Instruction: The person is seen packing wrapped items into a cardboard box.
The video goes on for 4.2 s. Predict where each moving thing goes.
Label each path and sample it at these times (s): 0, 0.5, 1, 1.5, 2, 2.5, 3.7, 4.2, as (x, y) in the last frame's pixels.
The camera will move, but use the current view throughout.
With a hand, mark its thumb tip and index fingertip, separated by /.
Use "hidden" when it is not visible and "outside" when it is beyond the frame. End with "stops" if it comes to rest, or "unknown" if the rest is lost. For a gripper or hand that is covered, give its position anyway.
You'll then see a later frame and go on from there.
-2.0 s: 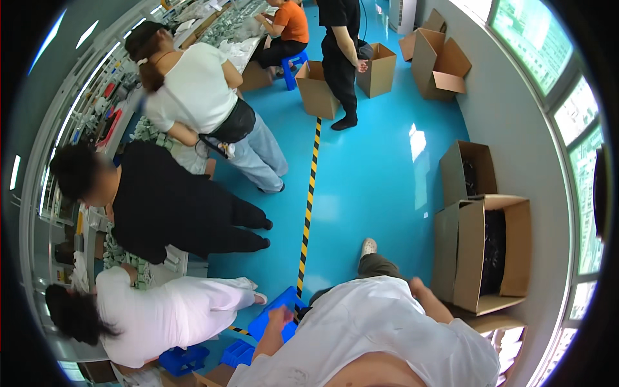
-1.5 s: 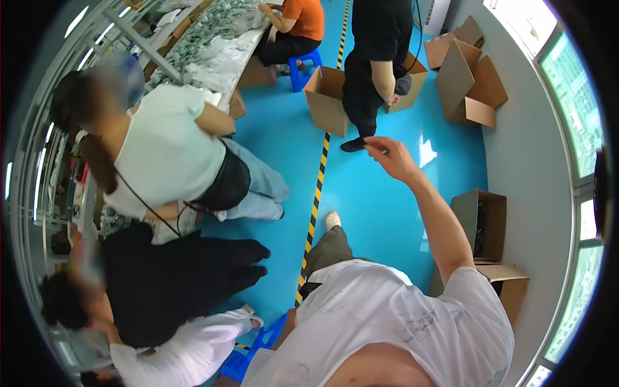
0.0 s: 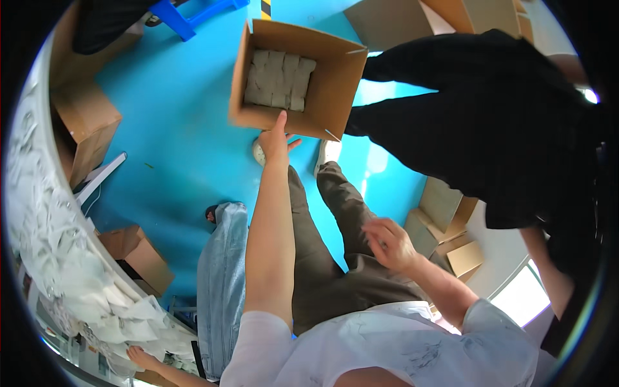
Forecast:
tall cardboard box with a layer of wrapped items: (295, 81) (293, 99) stops
left hand: (283, 113)/(284, 122) (277, 146)/(268, 136) (269, 155)/(263, 145) (269, 156)/(263, 147) (270, 156)/(264, 147) (271, 155)/(264, 147) (272, 155)/(268, 151) (273, 156)/(268, 151)
right hand: (374, 236)/(368, 228) (346, 136)/(341, 128) (345, 132)/(341, 125) stops

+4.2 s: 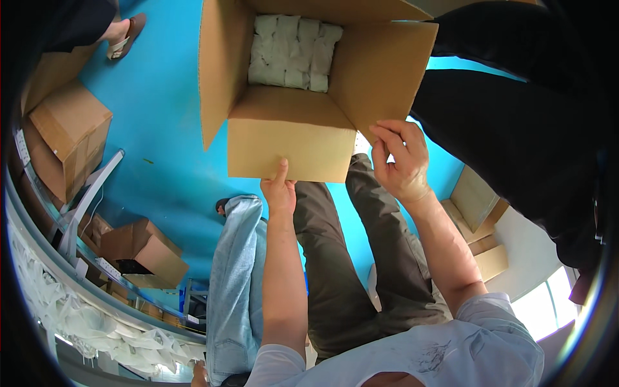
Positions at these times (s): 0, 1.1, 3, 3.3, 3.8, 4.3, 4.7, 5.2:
tall cardboard box with a layer of wrapped items: (300, 84) (302, 84) (299, 85) (301, 84) (317, 78) (297, 92) (296, 88) (298, 95)
left hand: (284, 160)/(278, 153) (282, 161)/(277, 152) (283, 159)/(277, 151) (284, 158)/(278, 150) (295, 153)/(288, 147) (293, 162)/(285, 165) stops
right hand: (386, 138)/(379, 129) (382, 142)/(376, 129) (384, 139)/(377, 129) (385, 138)/(379, 126) (252, 62)/(256, 66) (258, 63)/(262, 59) (254, 61)/(257, 67) (282, 38)/(292, 40)

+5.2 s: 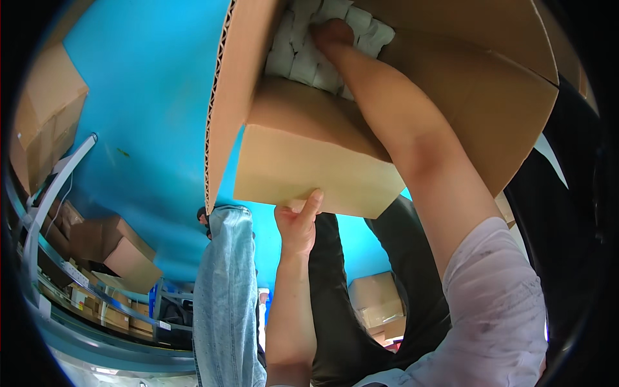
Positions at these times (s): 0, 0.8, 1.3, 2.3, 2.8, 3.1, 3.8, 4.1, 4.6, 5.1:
left hand: (318, 193)/(310, 192) (318, 192)/(313, 193) (317, 192)/(311, 194) (320, 189)/(312, 196) (317, 192)/(308, 200) (319, 191)/(305, 204) (316, 190)/(308, 190) stops
right hand: (313, 24)/(323, 30) (319, 20)/(324, 31) (339, 43)/(351, 52) (366, 43)/(373, 50) (365, 45)/(368, 55) (369, 44)/(372, 52) (337, 36)/(349, 48) (340, 38)/(353, 44) (337, 35)/(345, 50) (336, 31)/(340, 43)

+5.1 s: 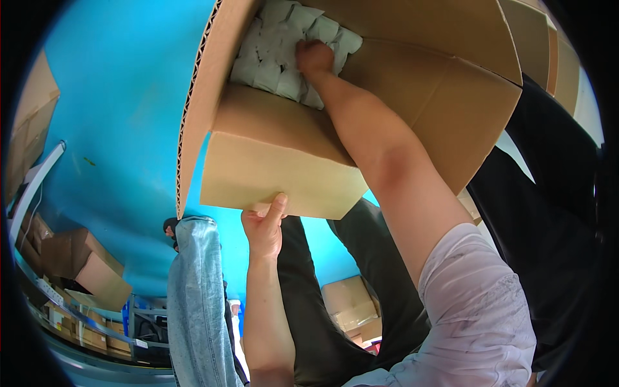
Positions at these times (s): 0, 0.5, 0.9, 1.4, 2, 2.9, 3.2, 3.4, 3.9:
tall cardboard box with a layer of wrapped items: (308, 106) (304, 111) (305, 111) (324, 90) (326, 69) stops
left hand: (283, 197)/(274, 195) (280, 197)/(273, 195) (277, 195)/(269, 200) (265, 204)/(272, 191) (285, 265)/(293, 262) unknown
right hand: (303, 38)/(306, 51) (286, 37)/(292, 41) (261, 52)/(262, 47) (263, 63)/(257, 69) (369, 263)/(367, 259) (400, 238)/(398, 233) (463, 214)/(465, 218) (471, 226)/(471, 226) (422, 249)/(422, 240)

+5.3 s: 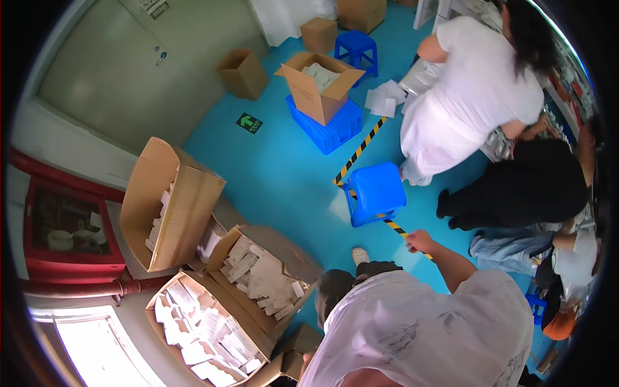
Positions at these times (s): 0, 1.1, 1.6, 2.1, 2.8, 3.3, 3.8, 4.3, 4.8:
left hand: (309, 339)/(310, 342) (186, 128)/(185, 131) (211, 62)/(208, 63) (267, 29)/(265, 31) (330, 24)/(334, 21) (348, 34)/(354, 31) (342, 21)/(346, 18) (347, 33)/(352, 30) (372, 75)/(368, 72)
right hand: (406, 241)/(406, 243) (264, 92)/(266, 95) (267, 77)/(271, 82) (291, 61)/(296, 70) (312, 50)/(305, 55) (310, 41)/(308, 42) (308, 35)/(306, 37) (310, 39)/(306, 41) (326, 62)/(325, 70)

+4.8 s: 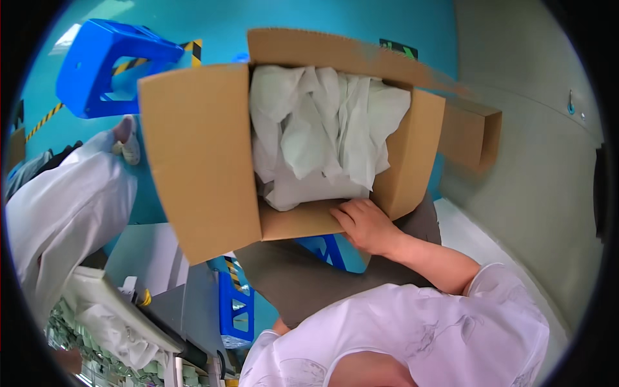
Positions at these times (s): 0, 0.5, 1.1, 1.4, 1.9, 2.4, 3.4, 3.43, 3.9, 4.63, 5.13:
open cardboard box full of white wrapped items: (309, 145) (321, 143) (319, 135) (310, 136) (317, 130) (322, 143) (328, 205) (328, 205) (323, 184) (317, 174) (317, 174)
item wrapped in white foam bag: hidden hidden hidden (116, 337) (82, 276) (73, 313) (331, 219) (333, 215) (286, 165) (278, 172) (302, 180)
left hand: (265, 253)/(275, 254) (270, 235)/(280, 236) (232, 230)/(240, 227) (182, 301)/(186, 299) (73, 285)/(82, 294) (76, 325)/(81, 320) (354, 238)/(333, 218) (357, 237)/(336, 215) (314, 232)/(308, 222) (301, 245)/(301, 241) (99, 335)/(99, 333)
right hand: (348, 230)/(336, 210) (345, 224)/(334, 209) (336, 202)/(338, 190) (338, 199)/(333, 183) (331, 204)/(328, 192) (331, 210)/(332, 197) (331, 235)/(334, 213) (333, 228)/(337, 207) (315, 179)/(309, 165) (306, 191)/(311, 176) (361, 184)/(358, 179)

